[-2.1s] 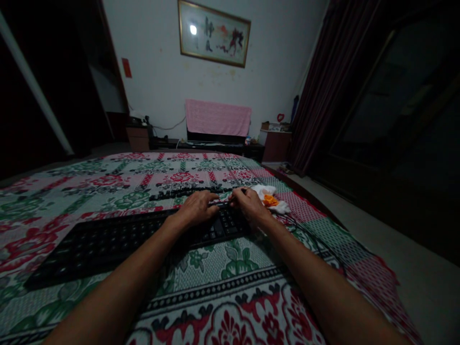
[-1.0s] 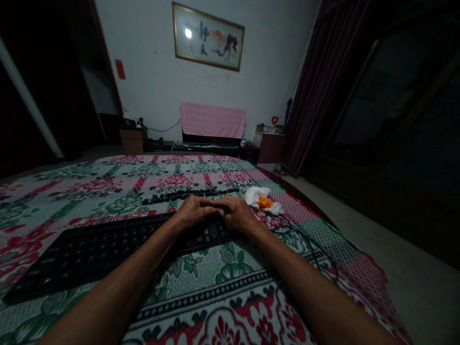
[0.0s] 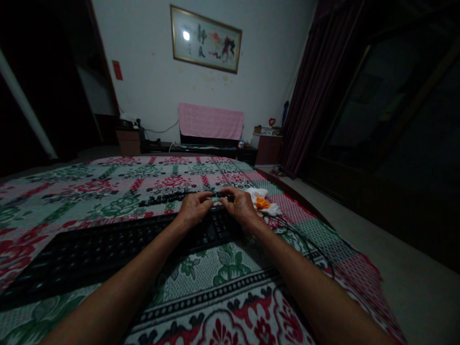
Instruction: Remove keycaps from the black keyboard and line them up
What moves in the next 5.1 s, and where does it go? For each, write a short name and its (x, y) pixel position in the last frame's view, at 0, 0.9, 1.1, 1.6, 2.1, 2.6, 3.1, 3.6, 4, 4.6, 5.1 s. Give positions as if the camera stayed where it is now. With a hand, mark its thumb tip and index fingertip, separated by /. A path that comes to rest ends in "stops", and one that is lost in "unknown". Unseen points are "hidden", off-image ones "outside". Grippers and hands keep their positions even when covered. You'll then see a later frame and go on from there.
small metal prying tool with dark handle: (229, 197) (244, 186) (245, 187) (244, 181) (237, 198) (243, 196) (239, 200) (236, 200) stops
black keycap: (218, 195) (239, 191) (239, 191) (235, 190) (235, 190) (235, 190) (235, 190) (235, 190) (235, 190) (235, 190) hidden
left hand: (213, 201)/(214, 195) (222, 207)/(221, 211) (222, 208)/(221, 211) (220, 207)/(222, 204) (216, 213)/(217, 210) stops
right hand: (223, 197)/(220, 192) (240, 191)/(240, 189) (240, 192)/(241, 190) (242, 183)/(237, 180) (231, 200)/(232, 197) (237, 196)/(239, 199) (236, 201)/(235, 204) (233, 202)/(232, 203) (232, 198)/(233, 207) (236, 193)/(234, 201) (234, 194)/(232, 201)

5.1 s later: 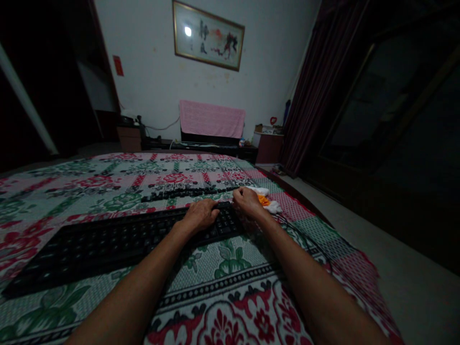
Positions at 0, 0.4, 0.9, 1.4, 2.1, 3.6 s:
small metal prying tool with dark handle: (236, 196) (234, 198) (237, 196) (231, 197) (229, 197) (225, 200)

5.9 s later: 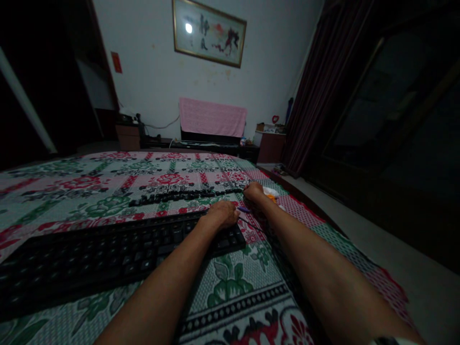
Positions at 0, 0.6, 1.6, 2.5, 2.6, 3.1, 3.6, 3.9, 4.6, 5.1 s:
small metal prying tool with dark handle: hidden (248, 184) (246, 206) (232, 209) stops
left hand: (238, 211)/(232, 215) (237, 210)/(235, 213) (172, 229)/(167, 215) (164, 226)/(158, 217) (163, 226)/(158, 217) (162, 227)/(158, 217) (167, 229)/(164, 217) (171, 229)/(166, 218) stops

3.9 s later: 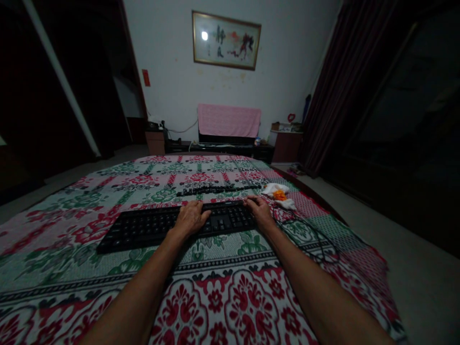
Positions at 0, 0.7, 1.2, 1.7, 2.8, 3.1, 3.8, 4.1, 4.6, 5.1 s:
small metal prying tool with dark handle: (251, 201) (251, 200) (250, 202) (254, 199) (248, 198) (254, 199) (262, 199) (260, 197) (252, 191) (240, 195)
left hand: (209, 211)/(204, 205) (211, 211)/(206, 204) (211, 211)/(205, 205) (211, 211)/(206, 206) (210, 212)/(205, 205) (211, 212)/(205, 205) (211, 211)/(205, 206) (212, 211)/(211, 207) (230, 218)/(230, 200) (222, 211)/(222, 206)
right hand: (247, 200)/(247, 198) (248, 198)/(247, 198) (253, 195)/(252, 199) (251, 196)/(250, 199) (246, 199)/(246, 201) (251, 197)/(250, 201) (256, 198)/(254, 201) (256, 197)/(253, 200) (239, 193)/(238, 197) (241, 192)/(240, 193)

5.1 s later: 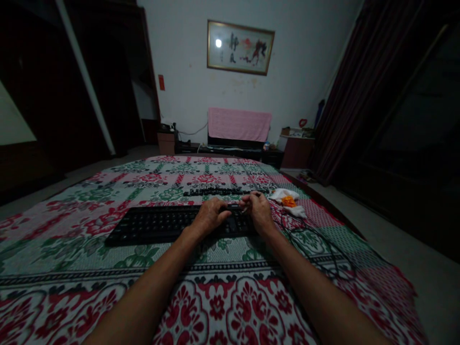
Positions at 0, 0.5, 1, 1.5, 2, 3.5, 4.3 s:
small metal prying tool with dark handle: (248, 198) (241, 207) (245, 203) (255, 194) (255, 194) (256, 199) (251, 201)
black keycap: (231, 209) (229, 209) (233, 207) (250, 198) (251, 196) stops
left hand: (228, 213)/(228, 208) (228, 214)/(236, 197) (227, 216)/(231, 197) (211, 209)/(209, 208) stops
right hand: (249, 195)/(248, 196) (231, 211)/(234, 214) (234, 208)/(238, 207) (252, 199)/(254, 197) (253, 199)/(253, 198) (249, 199)/(251, 205) (246, 202)/(247, 208)

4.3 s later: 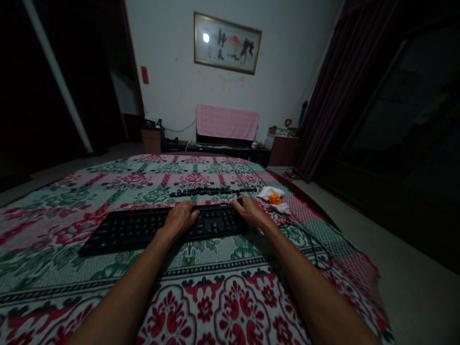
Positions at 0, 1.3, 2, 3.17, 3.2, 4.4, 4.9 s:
small metal prying tool with dark handle: (239, 200) (233, 202) (243, 200) (231, 203) (230, 204) (239, 198) (236, 205)
right hand: (234, 201)/(235, 206) (230, 205)/(231, 206) (238, 201)/(238, 208) (230, 207)/(230, 207) (229, 207)/(230, 208) (237, 195)/(236, 196) (235, 212)/(232, 210)

